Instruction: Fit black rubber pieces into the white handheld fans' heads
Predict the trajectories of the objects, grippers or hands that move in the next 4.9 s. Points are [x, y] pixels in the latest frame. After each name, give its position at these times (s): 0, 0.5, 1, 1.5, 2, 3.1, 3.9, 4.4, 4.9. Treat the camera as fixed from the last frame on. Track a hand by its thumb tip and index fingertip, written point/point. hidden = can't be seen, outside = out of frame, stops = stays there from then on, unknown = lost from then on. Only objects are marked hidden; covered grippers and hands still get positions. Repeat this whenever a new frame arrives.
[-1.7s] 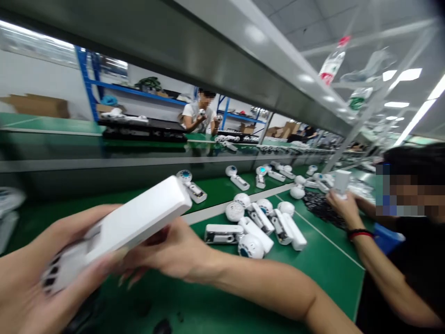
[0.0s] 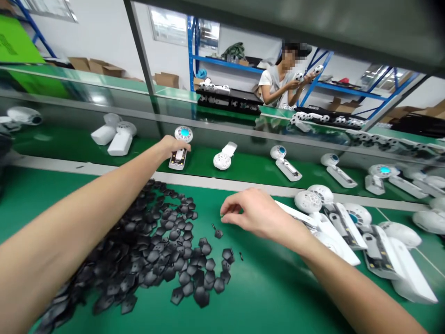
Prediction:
white handheld fan: [181, 147] [176, 140] [179, 173] [213, 171] [219, 170] [206, 193] [182, 175] [181, 172] [198, 189]
black pentagonal rubber piece: [218, 233] [217, 230] [218, 207] [219, 167] [215, 173] [210, 173] hidden hidden hidden
black pentagonal rubber piece: [227, 254] [227, 254] [227, 254] [227, 254] [227, 254] [228, 262] [219, 180] [223, 176] [212, 177]
left hand: [195, 146]/[187, 142] [205, 133]/[196, 132] [222, 148]/[214, 150] [216, 151]/[213, 152] [230, 173]/[214, 155] [225, 170]/[216, 153] [217, 159]/[203, 152] [217, 157]/[203, 153] [205, 147]/[203, 154]
right hand: [225, 218]/[223, 220] [226, 235]/[228, 242] [231, 213]/[226, 224] [217, 162]/[223, 173] [218, 173]/[217, 182] [225, 258]/[229, 253] [208, 188]/[215, 182] [220, 178]/[219, 177] [209, 174]/[215, 176]

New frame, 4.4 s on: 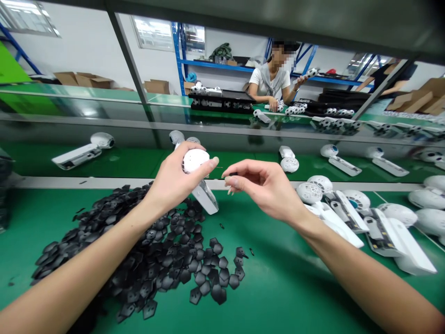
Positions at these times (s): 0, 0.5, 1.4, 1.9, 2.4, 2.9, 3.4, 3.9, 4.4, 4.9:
white handheld fan: [200, 176] [208, 191] [220, 228] [218, 221] [217, 215] [221, 216] [216, 223] [219, 224] [213, 196] [214, 176]
black pentagonal rubber piece: [228, 176] [218, 179] hidden hidden [213, 189] [205, 190] [207, 189] [209, 189] [212, 188] [207, 184]
left hand: [219, 159]/[205, 157] [206, 151]/[205, 158] [216, 172]/[216, 180] unknown
right hand: [224, 179]/[223, 178] [215, 177]/[219, 178] [211, 200]/[219, 205] unknown

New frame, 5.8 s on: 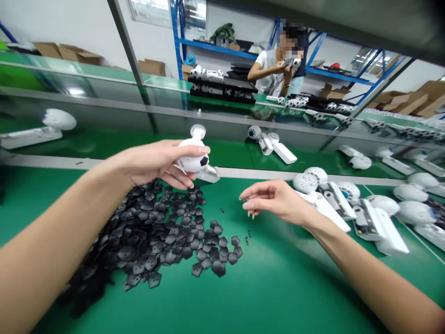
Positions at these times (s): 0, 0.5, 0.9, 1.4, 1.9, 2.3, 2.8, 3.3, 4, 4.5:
white handheld fan: [197, 160] [210, 134] [227, 153] [227, 153] [223, 150] [214, 150] [204, 141] [212, 134] [222, 126] [213, 130]
black pentagonal rubber piece: [204, 161] [214, 150] hidden hidden hidden hidden hidden hidden hidden hidden
black pentagonal rubber piece: [245, 199] [240, 171] [244, 157] [233, 169] [232, 168] hidden hidden hidden hidden hidden
black pentagonal rubber piece: [236, 241] [236, 241] [236, 241] [236, 241] [236, 241] [236, 241] [237, 240] [230, 181] [232, 161] [219, 162]
left hand: [214, 150]/[203, 161] [205, 128]/[211, 131] [229, 146]/[230, 146] [227, 145]/[232, 150] [248, 178]/[225, 155] [232, 153]/[216, 146] [227, 150]/[210, 138] [213, 143]/[216, 147] [218, 155]/[227, 153] [226, 161]/[219, 156]
right hand: [240, 206]/[239, 203] [233, 178]/[235, 181] [235, 166]/[236, 163] [229, 173]/[231, 176] [233, 174]/[226, 180] [243, 178]/[236, 180] [237, 243]/[238, 241] [224, 193]/[223, 188] [224, 165]/[234, 166] [226, 169]/[219, 172]

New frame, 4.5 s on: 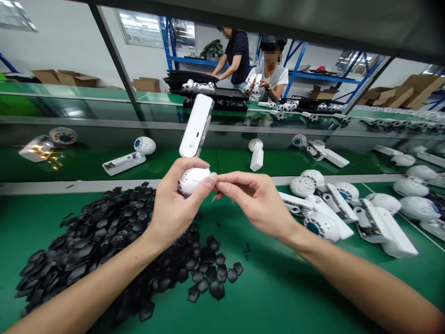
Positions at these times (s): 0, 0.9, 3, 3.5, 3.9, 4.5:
white handheld fan: [195, 148] [205, 158] [233, 133] [299, 158] stops
white handheld fan: [129, 157] [129, 157] hidden [203, 145] [189, 141] [202, 157]
black pentagonal rubber piece: [206, 179] [193, 180] hidden hidden hidden hidden
black pentagonal rubber piece: hidden hidden hidden hidden [214, 236] [214, 219]
left hand: [214, 175]/[208, 171] [192, 148]/[186, 123] [226, 138]/[217, 133] [212, 156]/[202, 143] [200, 131]/[198, 130] [215, 140]/[202, 138]
right hand: [214, 184]/[208, 188] [240, 264]/[244, 270] [202, 177]/[217, 174] [231, 187]/[235, 193] [218, 238]/[215, 238] [213, 224]/[212, 222]

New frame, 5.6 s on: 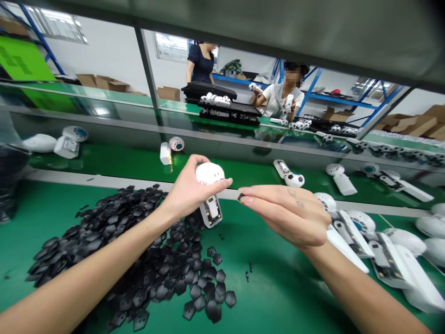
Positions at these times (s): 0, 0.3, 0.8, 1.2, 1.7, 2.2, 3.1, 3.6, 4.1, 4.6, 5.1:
white handheld fan: [210, 190] [211, 192] [216, 193] [218, 193] [214, 191] [211, 190] [221, 215] [230, 230] [229, 234] [230, 232] [194, 165]
black pentagonal rubber piece: [241, 198] [246, 200] [230, 191] [225, 189] [221, 184] [217, 179] hidden hidden hidden hidden hidden
black pentagonal rubber piece: [218, 259] [218, 259] [218, 259] [218, 259] [218, 259] [220, 259] [233, 197] [221, 211] hidden hidden hidden
black pentagonal rubber piece: [220, 276] [220, 276] [220, 276] [220, 276] [220, 276] [220, 276] [220, 276] [220, 276] [216, 265] [214, 258] [212, 253]
left hand: [234, 182]/[210, 167] [237, 184]/[211, 167] [232, 171]/[225, 171] [238, 194]/[223, 172] [233, 182]/[222, 172] [231, 178]/[218, 166] [234, 173]/[222, 180] [242, 181]/[224, 196] [252, 189]/[233, 196] [256, 186]/[236, 194] [218, 160]/[207, 154]
right hand: [253, 203]/[239, 211] [258, 206]/[242, 214] [228, 189]/[235, 194] [225, 191]/[227, 198] [236, 209]/[232, 219] [228, 262]/[235, 266] [228, 199]/[235, 203] [220, 210]/[227, 217] [218, 221]/[247, 214] [221, 213]/[247, 210] [216, 242]/[219, 242]

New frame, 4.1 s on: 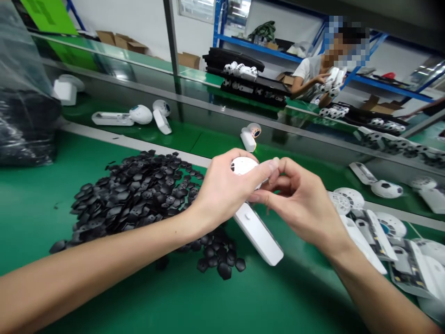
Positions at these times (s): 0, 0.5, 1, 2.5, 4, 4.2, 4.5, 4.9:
white handheld fan: [252, 208] [255, 206] [223, 132] [237, 155] [243, 146] [238, 155] stops
black pentagonal rubber piece: [231, 236] [227, 229] [223, 223] [315, 158] [277, 151] [256, 154] [255, 157] [253, 158]
black pentagonal rubber piece: hidden hidden hidden hidden [225, 232] [225, 232] [222, 230] [240, 215]
left hand: [287, 166]/[260, 171] [296, 161]/[266, 169] [250, 129]/[239, 120] [252, 140]/[248, 151] [268, 111]/[248, 135] [262, 126]/[238, 139] [264, 130]/[242, 146] [258, 140]/[229, 163]
right hand: [242, 193]/[273, 192] [248, 186]/[275, 188] [230, 214]/[232, 215] [273, 168]/[271, 166] [237, 215]/[242, 220] [229, 233]/[229, 235] [226, 232]/[230, 237] [255, 223]/[251, 233]

